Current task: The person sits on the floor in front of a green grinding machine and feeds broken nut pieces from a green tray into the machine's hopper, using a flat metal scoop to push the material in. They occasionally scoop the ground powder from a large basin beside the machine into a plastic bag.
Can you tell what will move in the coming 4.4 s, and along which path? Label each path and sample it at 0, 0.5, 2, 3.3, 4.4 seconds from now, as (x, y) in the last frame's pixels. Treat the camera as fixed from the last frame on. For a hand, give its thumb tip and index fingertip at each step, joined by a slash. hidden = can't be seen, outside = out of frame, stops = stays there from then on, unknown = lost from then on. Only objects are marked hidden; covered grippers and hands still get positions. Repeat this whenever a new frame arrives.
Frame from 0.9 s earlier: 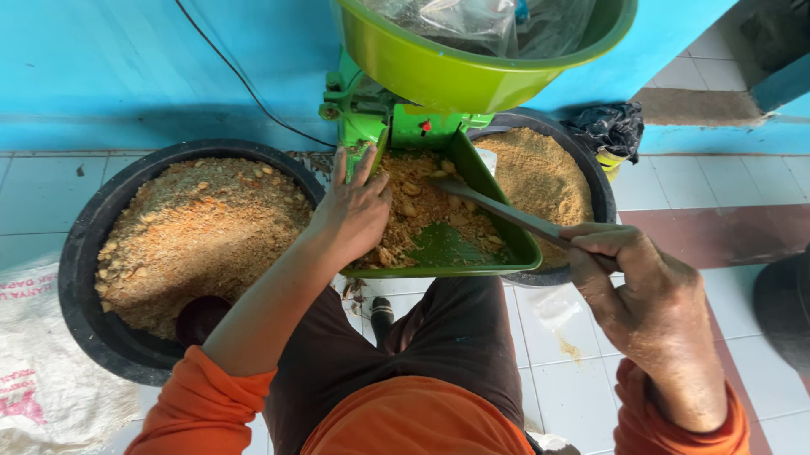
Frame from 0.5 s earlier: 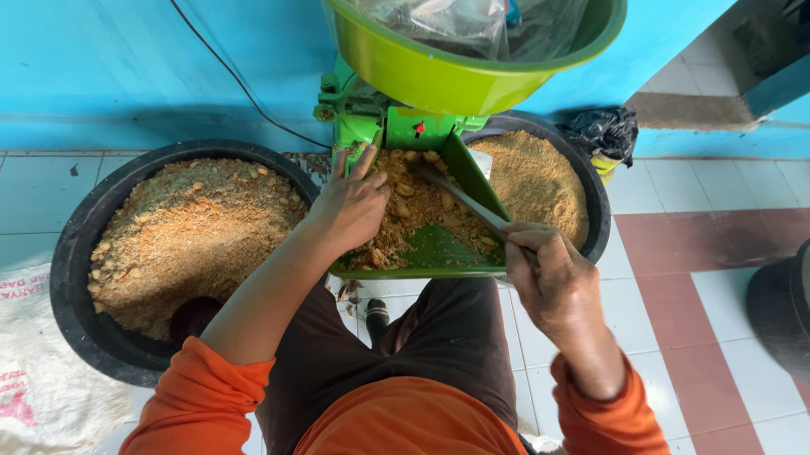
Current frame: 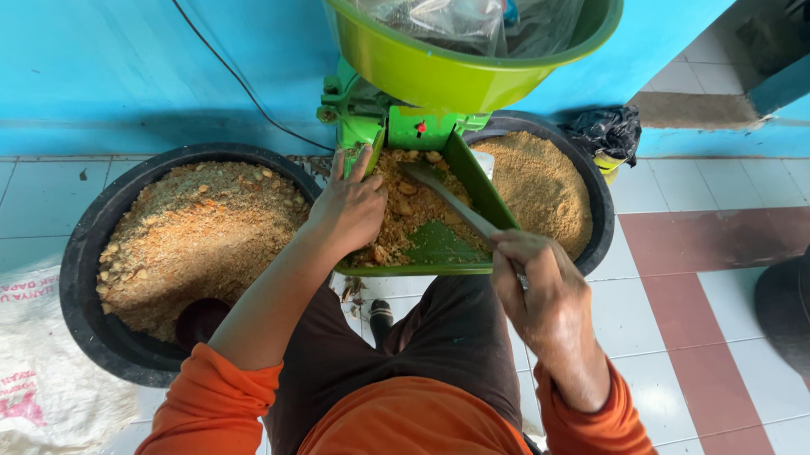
long flat metal scoop: (470, 214) (457, 196) (542, 257) (548, 243) (548, 248)
left hand: (374, 205)/(373, 196) (375, 205)/(374, 196) (432, 161)/(431, 160) (428, 176)/(414, 169) (441, 167)/(430, 162)
right hand: (501, 254)/(515, 253) (474, 218)/(489, 218) (592, 310)/(614, 303) (592, 292)/(620, 288) (588, 298)/(615, 290)

